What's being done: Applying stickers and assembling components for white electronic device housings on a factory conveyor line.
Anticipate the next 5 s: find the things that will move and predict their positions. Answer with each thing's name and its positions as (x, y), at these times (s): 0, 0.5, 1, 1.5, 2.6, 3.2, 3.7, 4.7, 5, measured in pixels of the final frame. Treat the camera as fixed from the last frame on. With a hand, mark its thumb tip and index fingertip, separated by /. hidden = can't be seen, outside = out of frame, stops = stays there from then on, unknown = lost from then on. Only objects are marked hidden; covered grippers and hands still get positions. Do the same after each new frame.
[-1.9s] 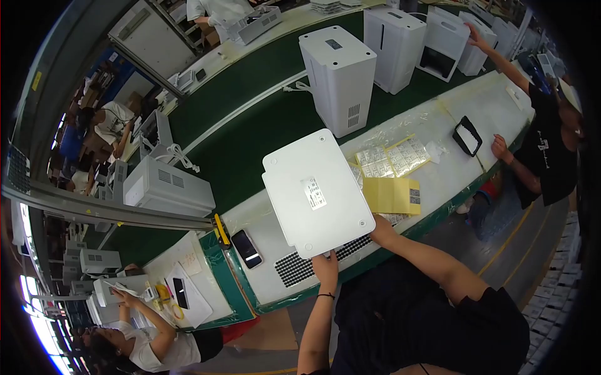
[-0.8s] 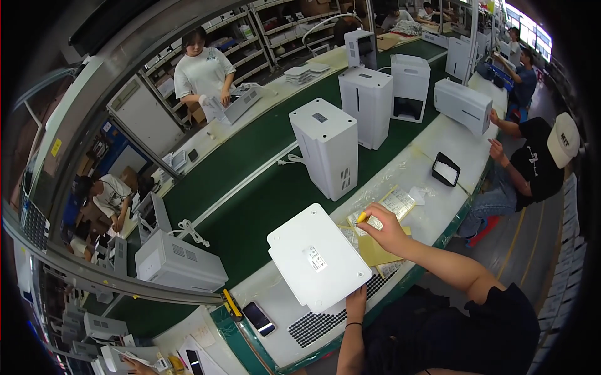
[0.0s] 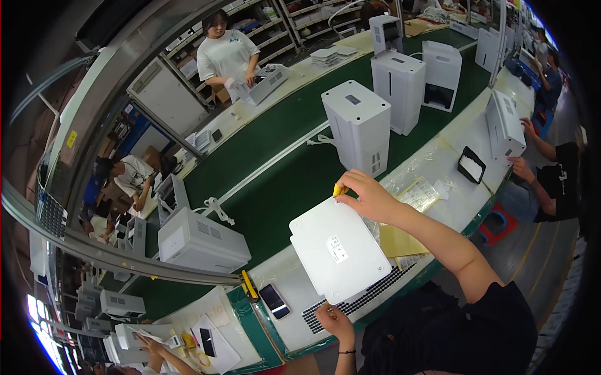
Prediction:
white device housing: (339, 249) (339, 249) (339, 249) (339, 249) (339, 249) (339, 249) (339, 249) (303, 166) (324, 150)
left hand: (333, 308)/(327, 306) (290, 288)/(276, 285) (295, 230)/(282, 221) (302, 237)/(300, 227) (311, 313)/(287, 310) (333, 298)/(322, 290) (343, 308)/(325, 305) (311, 316)/(301, 310) (311, 311)/(295, 306)
right hand: (340, 201)/(344, 196) (343, 204)/(346, 199) (332, 200)/(333, 191) (333, 202)/(334, 193) (392, 278)/(390, 267) (389, 279)/(387, 266) (390, 250)/(388, 221) (311, 143)/(317, 132) (336, 120)/(346, 112)

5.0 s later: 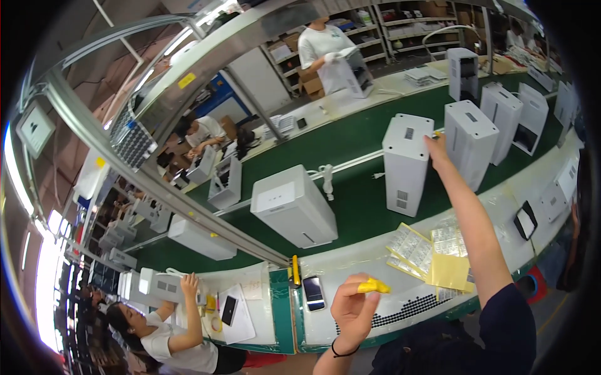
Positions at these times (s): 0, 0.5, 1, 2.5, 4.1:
white device housing: (408, 161) (406, 162) (413, 163) (449, 154) (449, 154)
white device housing: (293, 206) (293, 206) (293, 206) (320, 214) (375, 257)
right hand: (424, 137)/(434, 132) (425, 149)/(436, 143) (435, 168)/(440, 161) (374, 188)/(370, 210) (391, 227)/(393, 221)

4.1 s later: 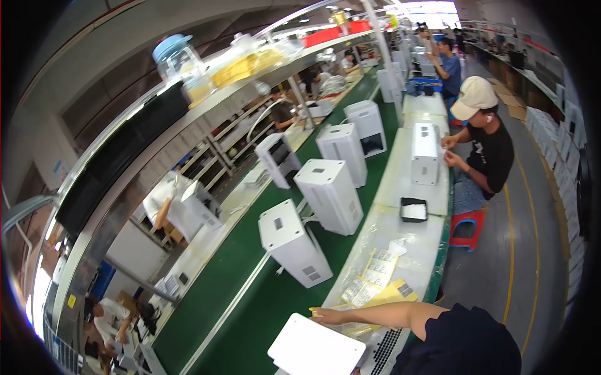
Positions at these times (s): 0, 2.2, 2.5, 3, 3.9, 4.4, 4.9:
yellow label backing sheet: (390, 297) (375, 296) (396, 318) (372, 365) (370, 370) outside (356, 374)
silver label sticker: hidden (382, 285) (397, 313) (363, 367) hidden hidden hidden
left hand: (363, 373)/(355, 370) outside outside (359, 374)/(363, 365) outside outside outside
right hand: (311, 319)/(311, 311) (384, 283)/(382, 279) (385, 307)/(379, 308) (360, 363)/(357, 359) (439, 314)/(438, 309) unknown

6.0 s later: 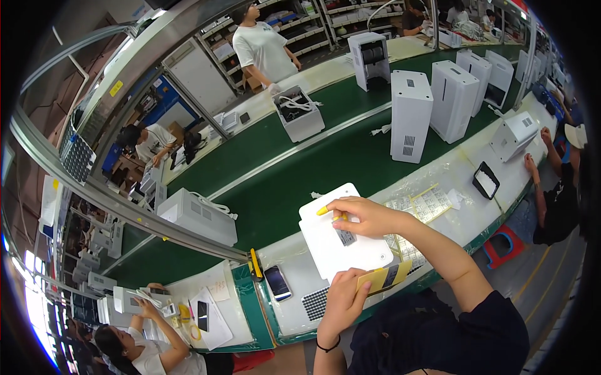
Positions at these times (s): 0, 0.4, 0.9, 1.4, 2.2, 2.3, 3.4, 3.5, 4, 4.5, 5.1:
yellow label backing sheet: (384, 277) (383, 278) (381, 278) (380, 277) (367, 279) (373, 275) (413, 233) stops
left hand: (370, 284)/(371, 279) (366, 283)/(370, 278) (367, 283)/(368, 279) (365, 282)/(367, 279) (354, 291)/(357, 284) (355, 291)/(353, 282) (376, 289)/(376, 276) (374, 289)/(375, 277) (375, 285)/(378, 278) (375, 294)/(376, 285) (316, 299)/(305, 294)
right hand: (336, 228)/(328, 213) (334, 231)/(329, 218) (334, 232)/(326, 218) (334, 232)/(329, 220) (359, 272)/(357, 268) (386, 262)/(386, 257) (401, 269)/(398, 266) (401, 269)/(399, 267) (396, 260)/(397, 255) (388, 259)/(388, 250) (383, 268)/(385, 261)

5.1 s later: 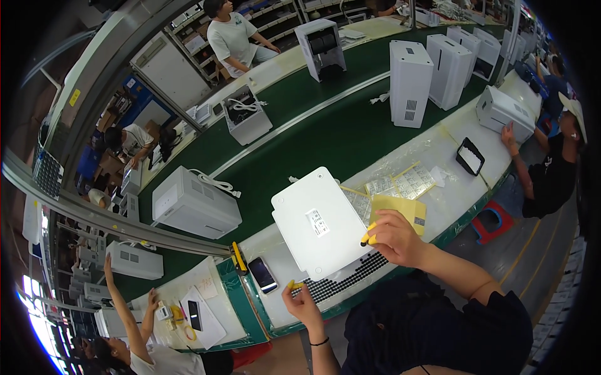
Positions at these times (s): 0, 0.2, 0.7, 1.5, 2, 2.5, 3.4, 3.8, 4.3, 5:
left hand: (305, 287)/(293, 284) (301, 286)/(283, 281) (313, 276)/(305, 268) (317, 292)/(315, 284) (288, 299)/(279, 297) (290, 295)/(283, 292) (275, 203)/(264, 192) (277, 206)/(276, 189) (276, 224)/(265, 202) (300, 260)/(268, 250)
right hand: (372, 249)/(373, 241) (358, 247)/(377, 205) (355, 244)/(363, 212) (359, 223)/(362, 197) (328, 177)/(332, 170) (328, 183)/(330, 178) (308, 177)/(308, 162) (309, 175)/(311, 161) (308, 175)/(311, 160) (331, 193)/(341, 164)

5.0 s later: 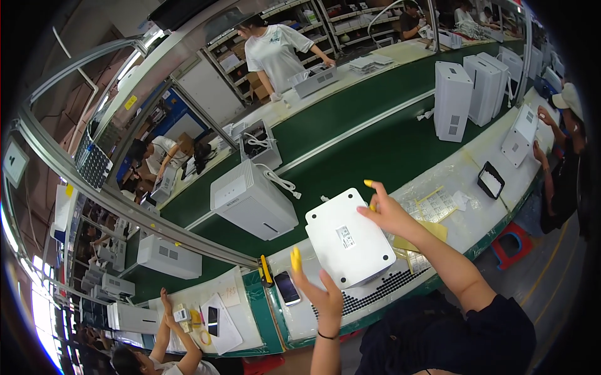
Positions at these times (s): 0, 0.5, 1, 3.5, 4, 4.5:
white device housing: (349, 238) (333, 221) (326, 169) (341, 114) stops
silver label sticker: (346, 238) (316, 197) (324, 169) (327, 73) stops
left hand: (329, 272)/(301, 261) (382, 303)/(384, 292) (375, 302)/(375, 292) (370, 283)/(370, 275) (251, 197)/(243, 205) (252, 191)/(245, 195)
right hand: (360, 213)/(370, 187) (326, 183)/(331, 169) (338, 150)/(346, 134) unknown

